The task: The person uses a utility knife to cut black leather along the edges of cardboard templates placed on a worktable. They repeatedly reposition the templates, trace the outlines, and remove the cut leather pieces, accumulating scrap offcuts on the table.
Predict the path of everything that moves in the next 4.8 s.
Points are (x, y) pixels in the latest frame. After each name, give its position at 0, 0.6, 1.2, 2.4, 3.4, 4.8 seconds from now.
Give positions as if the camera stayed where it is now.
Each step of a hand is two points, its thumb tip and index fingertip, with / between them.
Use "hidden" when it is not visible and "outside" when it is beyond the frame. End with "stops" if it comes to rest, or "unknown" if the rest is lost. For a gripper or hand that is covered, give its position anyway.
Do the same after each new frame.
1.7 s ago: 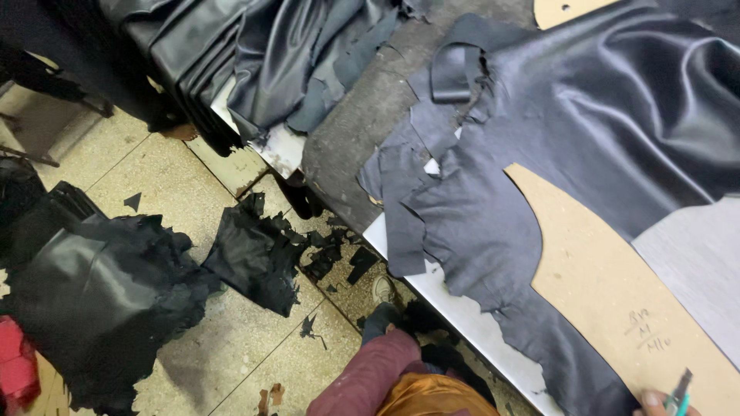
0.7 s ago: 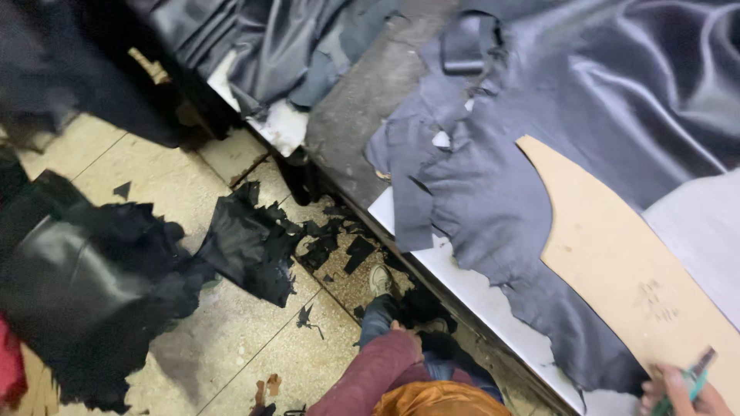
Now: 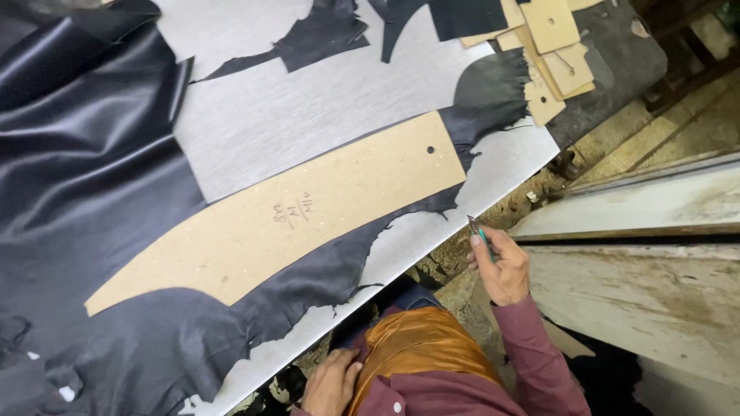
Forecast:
teal utility knife: (480, 233) (438, 128) (480, 216) (441, 186) (380, 282) (389, 236)
left hand: (358, 361)/(356, 348) (435, 191)/(426, 143) (443, 193)/(420, 141) outside/(546, 352) outside (341, 219)/(374, 185)
right hand: (474, 235)/(474, 222) (443, 137)/(445, 125) (482, 219)/(480, 204) (431, 190)/(439, 178) (376, 281)/(373, 271) (338, 268)/(339, 263)

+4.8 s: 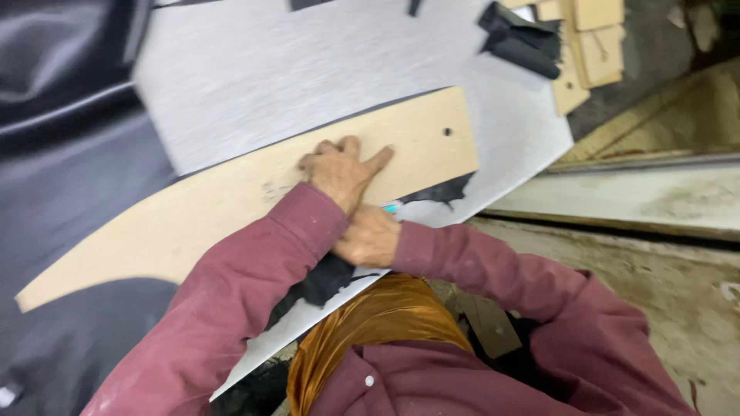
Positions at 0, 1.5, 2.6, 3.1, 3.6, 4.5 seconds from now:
teal utility knife: (390, 209) (431, 199) (386, 233) (177, 213) (69, 238) (326, 114)
long ragged black leather offcut: (324, 281) (319, 237) (164, 379) stops
left hand: (335, 186)/(376, 148) (355, 313)/(359, 295) (204, 342)/(157, 328) (213, 237)/(98, 268) (219, 232)/(121, 254) (222, 228)/(109, 256)
right hand: (331, 241)/(332, 236) (427, 200)/(432, 193) (382, 238)/(376, 221) (194, 214)/(173, 207) (66, 273)/(35, 268) (299, 136)/(266, 124)

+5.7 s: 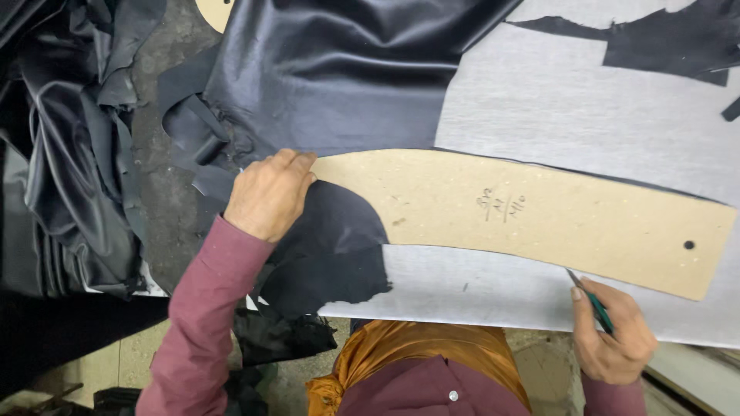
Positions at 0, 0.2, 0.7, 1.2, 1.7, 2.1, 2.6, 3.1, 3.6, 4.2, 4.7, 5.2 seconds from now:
teal utility knife: (594, 304) (445, 251) (343, 192) (341, 191) (340, 191) (379, 210) (399, 233) (414, 270) (367, 256) (292, 168) (298, 182) (337, 155)
left hand: (313, 178)/(310, 159) (299, 155)/(315, 147) (354, 166)/(382, 171) (347, 170)/(379, 175) (365, 175)/(379, 175) (354, 174)/(388, 177) (356, 162)/(399, 170) (357, 164)/(401, 161) (274, 158)/(272, 133) (286, 155)/(266, 129) (285, 160)/(289, 136) (296, 178)/(288, 133)
right hand: (579, 287)/(589, 283) (442, 253)/(440, 240) (306, 198)/(287, 178) (300, 200)/(278, 175) (291, 198)/(278, 176) (334, 207)/(323, 180) (397, 253)/(396, 225) (412, 284)/(414, 269) (361, 250)/(369, 239) (288, 185)/(293, 167) (291, 202)/(296, 181) (314, 170)/(303, 151)

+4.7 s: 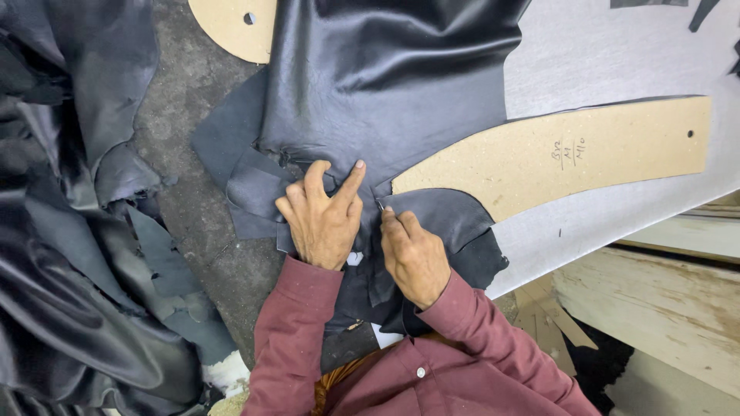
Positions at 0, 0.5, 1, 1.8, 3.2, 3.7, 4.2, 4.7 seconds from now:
teal utility knife: (384, 208) (435, 167) (441, 161) (431, 197) (580, 138) (607, 172) (702, 127) hidden
long curved cardboard template: (570, 153) (570, 153) (570, 153) (570, 153) (557, 145) (566, 195) (617, 148) (657, 125)
curved black leather panel: hidden hidden hidden hidden hidden (583, 130) (502, 158) (466, 162)
left hand: (350, 190)/(359, 164) (372, 204)/(357, 161) (372, 202)/(355, 157) (372, 207)/(357, 159) (440, 190)/(441, 148) (458, 158)/(448, 125) (479, 169)/(466, 167) (362, 218)/(351, 203)
right hand: (384, 231)/(383, 207) (408, 189)/(395, 175) (403, 190)/(384, 172) (409, 210)/(396, 195) (554, 162)/(578, 108) (586, 191)/(594, 156) (668, 136)/(669, 133) (578, 174)/(594, 128)

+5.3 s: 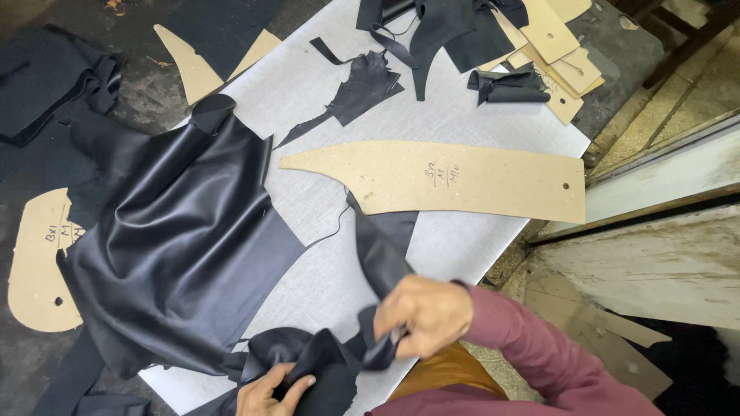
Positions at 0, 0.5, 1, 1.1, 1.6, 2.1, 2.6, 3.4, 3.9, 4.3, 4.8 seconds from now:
teal utility knife: hidden (500, 277) (478, 286) (505, 256) (482, 269) (457, 283) (429, 299) (422, 283) (418, 281) (423, 282) (450, 278)
curved black leather panel: (376, 277) (470, 233) (428, 334) (424, 296) (393, 228) (375, 254) (444, 188) stops
matte curved black leather panel: (437, 25) (437, 25) (437, 25) (437, 25) (437, 25) (428, 24) (382, 182) (366, 203) (364, 212) (351, 238) (369, 261)
thin black leather strip: hidden hidden hidden hidden hidden hidden hidden (312, 230) (300, 229) (20, 353) hidden
left hand: (306, 381)/(297, 367) (342, 374)/(311, 326) (385, 344)/(392, 320) (365, 334)/(372, 308) (339, 317)/(324, 288) (285, 367)/(270, 351) (352, 315)/(346, 288) (312, 252)/(296, 250) (283, 250)/(281, 255) outside (344, 343)/(323, 314)
right hand: (391, 326)/(379, 322) (485, 281)/(474, 275) (469, 293)/(463, 285) (484, 262)/(480, 255) (458, 111)/(460, 84) (431, 64)/(437, 64) (379, 328)/(381, 318) (370, 298)/(358, 274) (357, 305)/(350, 263) (358, 307)/(350, 264) (378, 277)/(379, 252)

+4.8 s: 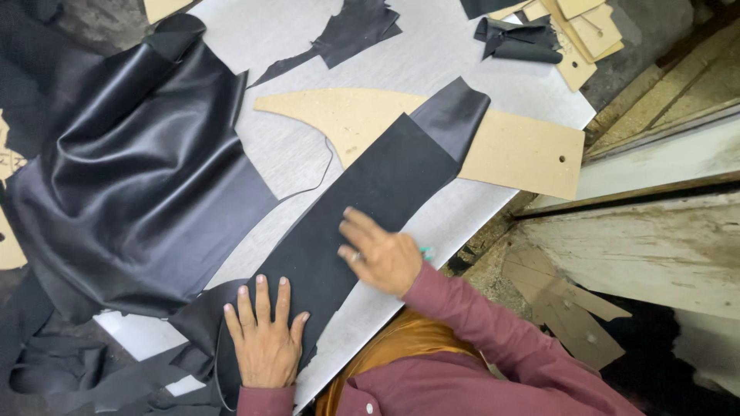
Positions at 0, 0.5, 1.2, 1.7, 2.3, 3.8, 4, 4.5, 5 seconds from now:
teal utility knife: (419, 253) (473, 104) hidden hidden (383, 173) hidden hidden (367, 291) (502, 123)
long curved cardboard template: (497, 148) (497, 148) (497, 148) (497, 148) (497, 148) (497, 148) (497, 148) (497, 148) (426, 133)
curved black leather panel: (453, 116) (398, 223) (370, 183) (390, 165) (288, 237) hidden hidden hidden hidden
matte curved black leather panel: (341, 225) (372, 188) (372, 174) (394, 156) (301, 231) hidden hidden hidden hidden
left hand: (305, 310)/(283, 279) (340, 258)/(315, 223) (287, 259)/(262, 250) (260, 245)/(244, 237) (237, 236)/(239, 242) (235, 240)/(216, 246) (230, 247)/(214, 245) (241, 234)/(228, 227) (320, 311)/(295, 295)
right hand: (341, 246)/(344, 219) (453, 110)/(472, 83) (479, 87)/(485, 72) (522, 61)/(526, 50) (362, 190)/(371, 160) unknown

